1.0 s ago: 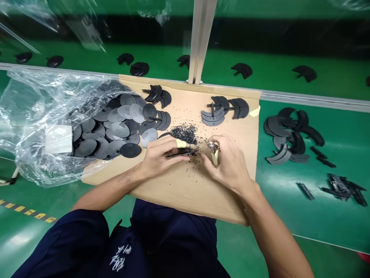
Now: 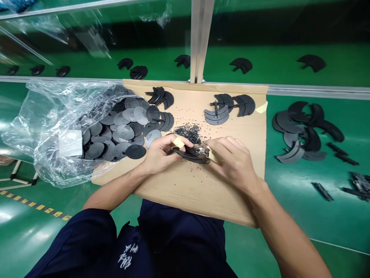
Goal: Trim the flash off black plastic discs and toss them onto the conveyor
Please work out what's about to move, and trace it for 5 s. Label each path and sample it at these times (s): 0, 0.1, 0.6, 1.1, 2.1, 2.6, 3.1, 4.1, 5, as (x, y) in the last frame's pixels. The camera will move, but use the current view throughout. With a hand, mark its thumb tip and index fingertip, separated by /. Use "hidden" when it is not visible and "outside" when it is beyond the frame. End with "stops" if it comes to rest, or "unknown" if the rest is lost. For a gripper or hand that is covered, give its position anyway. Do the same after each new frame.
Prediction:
cream-handled flush cutters: (207, 152) (207, 153) (207, 155) (215, 150) (218, 147) (219, 142) (219, 136) (223, 147) (227, 142)
black plastic disc assembly: (192, 155) (192, 155) (192, 158) (187, 153) (159, 63) (108, 42) (102, 47) (78, 65) (78, 65)
black crescent plastic part: (125, 63) (125, 63) (125, 63) (125, 63) (125, 63) (125, 63) (97, 0) (204, 142) (207, 139)
left hand: (187, 151)/(183, 152) (188, 151)/(182, 151) (187, 151)/(183, 154) (188, 147)/(183, 142) (153, 69)/(160, 68) (112, 43)/(111, 44) (118, 50)/(115, 51) (156, 135)/(155, 132) (150, 133)/(151, 126)
right hand: (208, 153)/(202, 144) (209, 153)/(201, 145) (208, 154)/(202, 146) (214, 149)/(209, 143) (219, 142)/(214, 134) unknown

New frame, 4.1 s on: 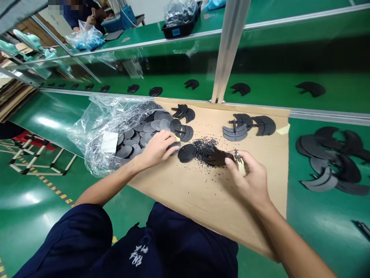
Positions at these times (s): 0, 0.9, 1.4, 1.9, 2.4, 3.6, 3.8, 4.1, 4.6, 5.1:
cream-handled flush cutters: (239, 163) (244, 159) (249, 156) (251, 160) (241, 162) (234, 172) (234, 175) (233, 174) (238, 173) (226, 167)
black crescent plastic part: (220, 158) (223, 155) (223, 158) (224, 163) (221, 166) (214, 166) (214, 168) (213, 167) (213, 164) (209, 164)
black plastic disc: (172, 148) (172, 145) (209, 152) (198, 151) (217, 165) (210, 164) (210, 165) (209, 164) stops
left hand: (177, 145)/(176, 142) (172, 143)/(174, 137) (209, 148)/(218, 148) (208, 149)/(210, 144) (214, 159)/(224, 149) (217, 167)/(221, 158) (216, 168)/(224, 158) (217, 167)/(225, 158) (217, 167)/(220, 155) (215, 168)/(218, 160)
right hand: (226, 156)/(226, 157) (229, 153)/(233, 159) (234, 153)/(231, 153) (231, 156)/(237, 156) (224, 159)/(227, 161) (225, 165)/(220, 163) (224, 168)/(218, 165) (221, 167)/(218, 166) (219, 167)/(221, 165) (226, 164)/(219, 159)

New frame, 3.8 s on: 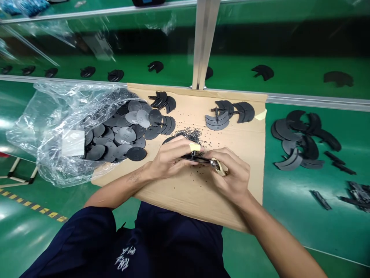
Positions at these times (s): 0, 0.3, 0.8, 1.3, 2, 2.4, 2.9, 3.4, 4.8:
cream-handled flush cutters: (217, 166) (216, 165) (221, 164) (209, 157) (216, 160) (219, 157) (209, 158) (212, 155) (219, 149)
black crescent plastic part: (198, 159) (196, 157) (196, 155) (192, 155) (192, 152) (194, 152) (197, 158) (194, 156) hidden
left hand: (199, 161)/(207, 149) (199, 160)/(208, 150) (199, 160)/(203, 146) (198, 160)/(200, 152) (194, 152)/(198, 145) (193, 151)/(198, 148) (195, 158)/(201, 153) (198, 160)/(199, 152) unknown
right hand: (207, 159)/(201, 158) (204, 159)/(201, 158) (202, 159)/(204, 157) (210, 154)/(203, 149) (208, 156)/(203, 154) (215, 154)/(207, 151) (216, 152)/(206, 151) (222, 150)/(210, 149) (226, 144)/(215, 137)

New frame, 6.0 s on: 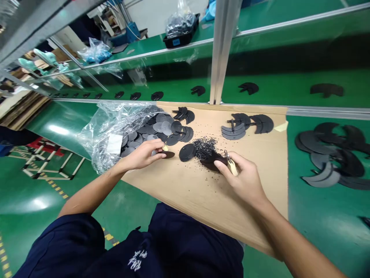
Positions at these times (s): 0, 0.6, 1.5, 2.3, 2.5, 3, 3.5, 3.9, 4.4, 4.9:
cream-handled flush cutters: (231, 164) (240, 159) (232, 164) (231, 171) (231, 171) (235, 169) (224, 164) (223, 167) (230, 165) (235, 161)
black crescent plastic part: (215, 161) (221, 164) (216, 167) (214, 169) (214, 169) (214, 166) (208, 166) (209, 166) (204, 162) (207, 161)
black plastic disc: (166, 154) (214, 156) (210, 159) (205, 158) (205, 159) (207, 157) (205, 159) (207, 160) (203, 157) (206, 156)
left hand: (167, 154)/(162, 156) (212, 152)/(216, 143) (210, 157)/(218, 149) (212, 164)/(218, 152) (211, 162)/(218, 153) (212, 163)/(218, 152) (211, 165)/(216, 156) (211, 167)/(216, 159) (206, 157)/(208, 157) (204, 156)/(211, 154)
right hand: (215, 158)/(221, 164) (223, 155)/(222, 158) (219, 158)/(220, 156) (219, 165)/(215, 162) (220, 165)/(215, 162) (219, 163)/(217, 161) (226, 162)/(217, 158) (229, 160)/(221, 163) (224, 163)/(219, 161) (230, 158)/(225, 157)

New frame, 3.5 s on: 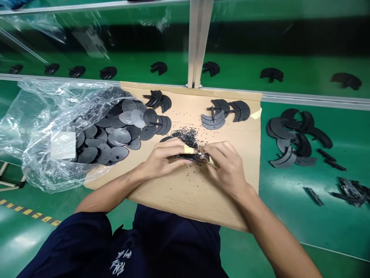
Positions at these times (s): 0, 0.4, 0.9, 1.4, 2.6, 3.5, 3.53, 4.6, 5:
cream-handled flush cutters: (206, 158) (205, 160) (212, 158) (217, 154) (207, 154) (216, 149) (216, 148) (205, 162) (216, 159)
black crescent plastic part: (190, 157) (192, 158) (187, 155) (189, 153) (196, 161) (125, 55) (125, 56) (107, 64) (107, 64)
black plastic disc: (186, 157) (189, 158) (184, 155) (187, 153) (193, 161) (125, 55) (125, 56) (107, 64) (107, 64)
black crescent plastic part: (159, 67) (159, 67) (159, 67) (159, 67) (159, 67) (159, 67) (159, 67) (179, 157) (197, 165)
left hand: (193, 161)/(198, 151) (193, 164)/(199, 155) (187, 152)/(190, 152) (185, 151)/(192, 148) (192, 163)/(199, 155) (127, 64)/(126, 57) (126, 65)/(125, 57) (166, 147)/(170, 144) (128, 134)/(126, 135)
right hand: (208, 154)/(199, 151) (211, 152)/(203, 155) (206, 156)/(201, 154) (212, 151)/(206, 150) (216, 149)/(205, 147) (221, 144)/(211, 140) (222, 144)/(211, 140) (206, 156)/(196, 155) (202, 153)/(203, 153)

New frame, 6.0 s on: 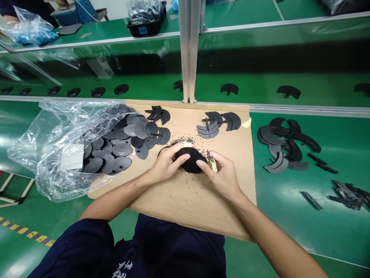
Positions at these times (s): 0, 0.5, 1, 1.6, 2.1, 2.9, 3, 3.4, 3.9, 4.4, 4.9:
cream-handled flush cutters: (212, 162) (213, 167) (211, 169) (213, 171) (203, 161) (211, 161) (209, 164) (214, 166) (205, 167) (209, 160) (202, 164)
black crescent plastic part: (197, 161) (194, 160) (193, 164) (193, 164) (186, 162) (185, 161) (186, 162) (187, 159) (189, 158) (187, 159) (189, 165)
left hand: (189, 154)/(194, 145) (192, 161)/(196, 151) (191, 165)/(196, 155) (192, 168)/(197, 155) (191, 164)/(194, 157) (190, 163)/(192, 156) (189, 162)/(191, 154) (185, 160)/(188, 153) (178, 153)/(188, 150) (181, 156)/(190, 154) (186, 161)/(194, 159)
right hand: (196, 158)/(199, 161) (198, 162)/(197, 159) (199, 164)/(194, 161) (199, 166)/(195, 164) (202, 160)/(196, 157) (203, 158)/(199, 157) (201, 160)/(197, 160) (204, 163)/(196, 162) (207, 161)/(198, 160) (203, 160)/(204, 155) (203, 162)/(201, 163)

